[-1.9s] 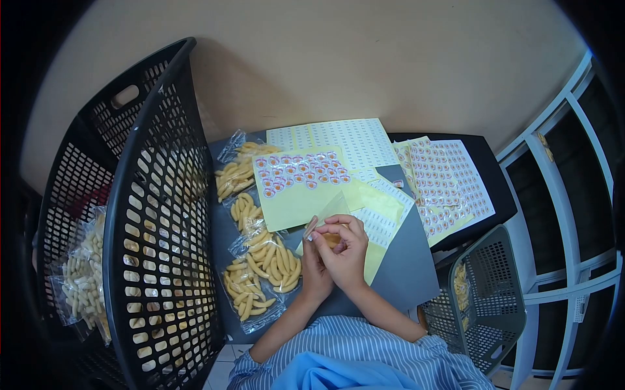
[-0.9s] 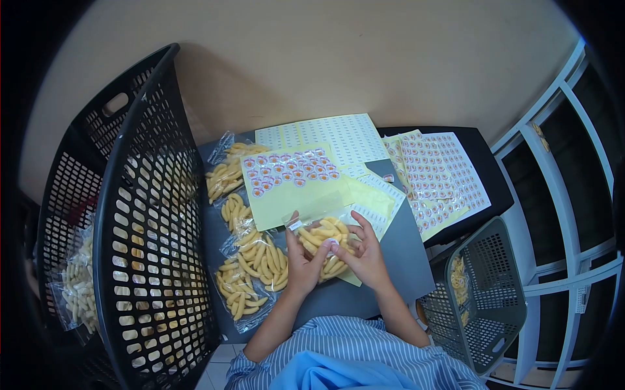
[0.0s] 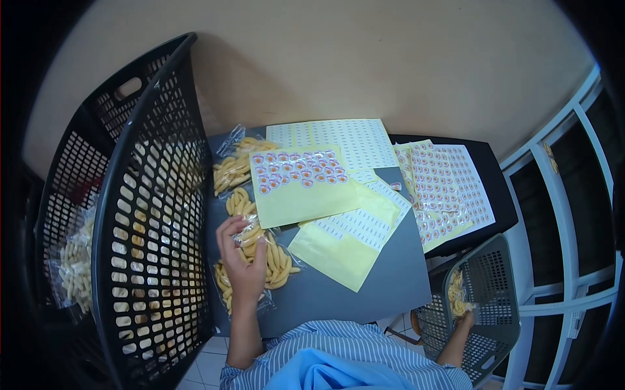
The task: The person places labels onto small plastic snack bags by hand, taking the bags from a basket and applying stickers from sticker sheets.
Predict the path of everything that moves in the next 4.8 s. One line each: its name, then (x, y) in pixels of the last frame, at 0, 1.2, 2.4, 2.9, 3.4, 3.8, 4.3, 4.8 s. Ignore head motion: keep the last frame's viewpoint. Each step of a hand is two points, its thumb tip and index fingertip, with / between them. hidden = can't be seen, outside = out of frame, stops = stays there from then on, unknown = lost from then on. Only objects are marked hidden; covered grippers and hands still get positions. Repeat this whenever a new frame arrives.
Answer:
clear bag of yellow snack sticks: (232, 284) (267, 326) (303, 242) (307, 243) (296, 223) (295, 225) (296, 222) (303, 212)
left hand: (259, 241)/(246, 226) (242, 310)/(226, 301) (310, 224)/(286, 199) (313, 226)/(284, 195) (308, 207)/(243, 153) (309, 210)/(250, 159) (305, 203)/(255, 158) (283, 191)/(239, 149)
right hand: (472, 306)/(469, 310) (266, 320)/(258, 305) (319, 222)/(321, 217) (322, 225)/(325, 219) (312, 205)/(317, 193) (312, 210)/(317, 198) (313, 204)/(317, 194) (321, 194)/(327, 184)

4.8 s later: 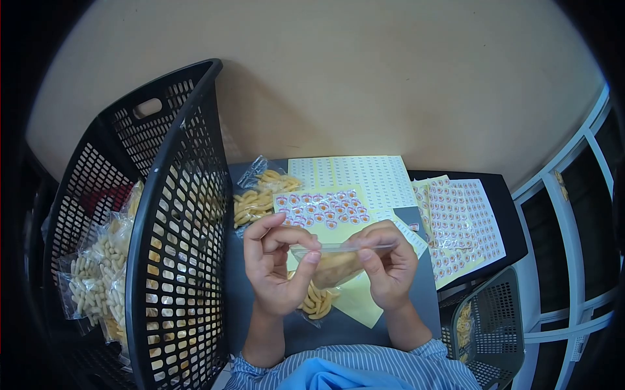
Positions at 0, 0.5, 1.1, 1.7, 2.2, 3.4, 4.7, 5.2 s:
clear bag of yellow snack sticks: (333, 265) (333, 265) (333, 264) (333, 264) (332, 255) (328, 255) (325, 260) (339, 352)
left hand: (319, 251)/(277, 209) (325, 252)/(301, 224) (332, 253)/(299, 206) (334, 254)/(293, 197) (327, 245)/(285, 197) (330, 250)/(269, 195) (324, 253)/(322, 233) (330, 344)/(314, 346)
right hand: (354, 254)/(361, 245) (347, 257)/(353, 250) (347, 258)/(353, 249) (344, 256)/(352, 252) (346, 250)/(353, 242) (349, 248)/(356, 241) (344, 250)/(349, 248) (347, 343)/(353, 343)

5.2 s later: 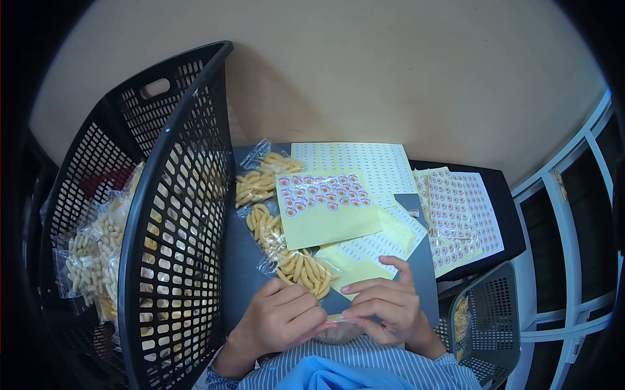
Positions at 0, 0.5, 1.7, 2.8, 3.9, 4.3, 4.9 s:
clear bag of yellow snack sticks: (339, 330) (317, 313) (326, 298) stops
yellow sheet of round stickers: (326, 206) (326, 206) (348, 173) (328, 151) (327, 172) (332, 167) (318, 162)
round pink and orange sticker: (291, 212) (291, 212) (301, 185) (303, 200) (318, 206) (306, 212) (298, 217)
left hand: (330, 319)/(314, 319) (312, 308)/(292, 308) (290, 185)/(271, 163) (290, 191)/(288, 173) (306, 199)/(279, 157) (305, 203)/(302, 187) (291, 194)/(287, 179)
right hand: (347, 317)/(354, 316) (337, 249)/(334, 230) (358, 225)/(354, 224) (315, 213)/(313, 195) (322, 218)/(322, 208) (318, 224)/(314, 215) (315, 230)/(310, 223)

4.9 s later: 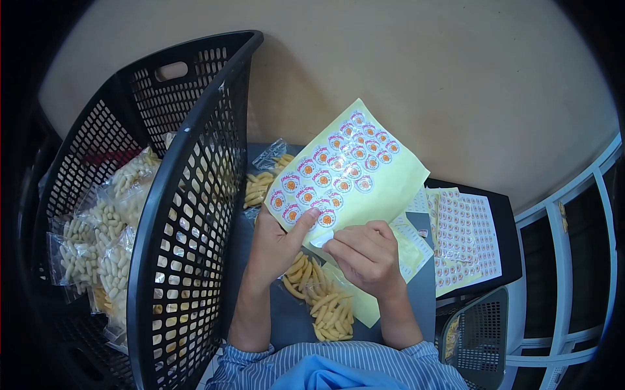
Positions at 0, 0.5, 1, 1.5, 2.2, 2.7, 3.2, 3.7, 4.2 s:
clear bag of yellow snack sticks: (332, 313) (332, 313) (332, 313) (332, 313) (332, 313) (333, 310) (352, 277) (348, 271) (345, 270)
yellow sheet of round stickers: (347, 179) (346, 178) (346, 179) (345, 180) (325, 185) (320, 200) (329, 205) stops
round pink and orange sticker: (323, 239) (322, 241) (322, 244) (323, 245) (340, 269) (343, 288) (381, 267) (366, 271) (351, 276)
left hand: (315, 211)/(311, 194) (311, 209)/(304, 189) (311, 208)/(308, 188) (309, 207)/(303, 185) (294, 202)/(286, 183) (291, 199)/(264, 177) (354, 302)/(357, 255) (349, 285)/(345, 251) (344, 287)/(344, 252)
right hand: (335, 251)/(333, 244) (335, 252)/(332, 246) (336, 255)/(332, 248) (338, 255)/(333, 250) (347, 269)/(351, 266) (345, 291)/(352, 268) (384, 263)/(411, 241) (380, 265)/(383, 259) (364, 277)/(363, 270)

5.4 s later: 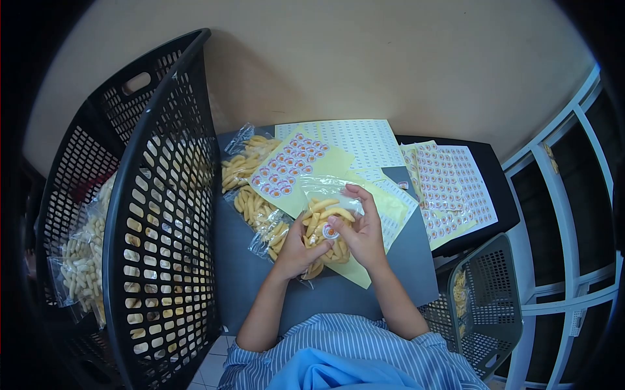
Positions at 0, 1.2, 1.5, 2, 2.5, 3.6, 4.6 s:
clear bag of yellow snack sticks: (327, 226) (336, 234) (297, 210) (304, 211) (301, 209) (315, 216) (315, 213)
round pink and orange sticker: (330, 231) (338, 237) (288, 208) (292, 206) (290, 208) (328, 225) (328, 222)
small white label: hidden hidden hidden hidden (356, 226) (319, 203) (298, 207)
left hand: (332, 241)/(323, 209) (340, 245)/(330, 214) (288, 212)/(298, 198) (289, 212)/(307, 201) (289, 213)/(299, 201) (328, 229)/(303, 198) (328, 235)/(298, 202)
right hand: (333, 219)/(351, 185) (349, 224)/(362, 190) (395, 211)/(405, 192) (350, 239)/(359, 220) (354, 235)/(356, 228) (328, 204)/(339, 191) (303, 209)/(316, 194)

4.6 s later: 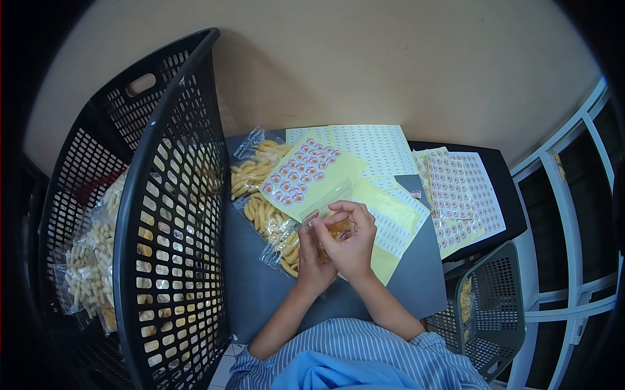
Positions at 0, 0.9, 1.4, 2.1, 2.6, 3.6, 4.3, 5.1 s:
clear bag of yellow snack sticks: (332, 228) (347, 236) (357, 249) (474, 310) (468, 305) stops
clear bag of yellow snack sticks: (294, 254) (294, 254) (294, 254) (307, 262) (319, 257) (333, 263) (336, 261) (335, 256)
round pink and orange sticker: (344, 236) (354, 247) (360, 253) hidden hidden hidden hidden hidden
small white label: (313, 221) (327, 225) (327, 224) hidden hidden hidden hidden hidden
left hand: (341, 247)/(313, 215) (352, 255)/(327, 216) (359, 258)/(327, 211) (281, 250)/(264, 238) (298, 240)/(298, 235) (333, 241)/(311, 208) (332, 240)/(307, 208) (330, 238)/(302, 208)
right hand: (319, 223)/(333, 208) (333, 226)/(351, 209) (367, 253)/(377, 223) (481, 307)/(486, 319) (388, 239)/(398, 218) (339, 241)/(338, 236) (341, 239)/(341, 236) (351, 232)/(348, 231)

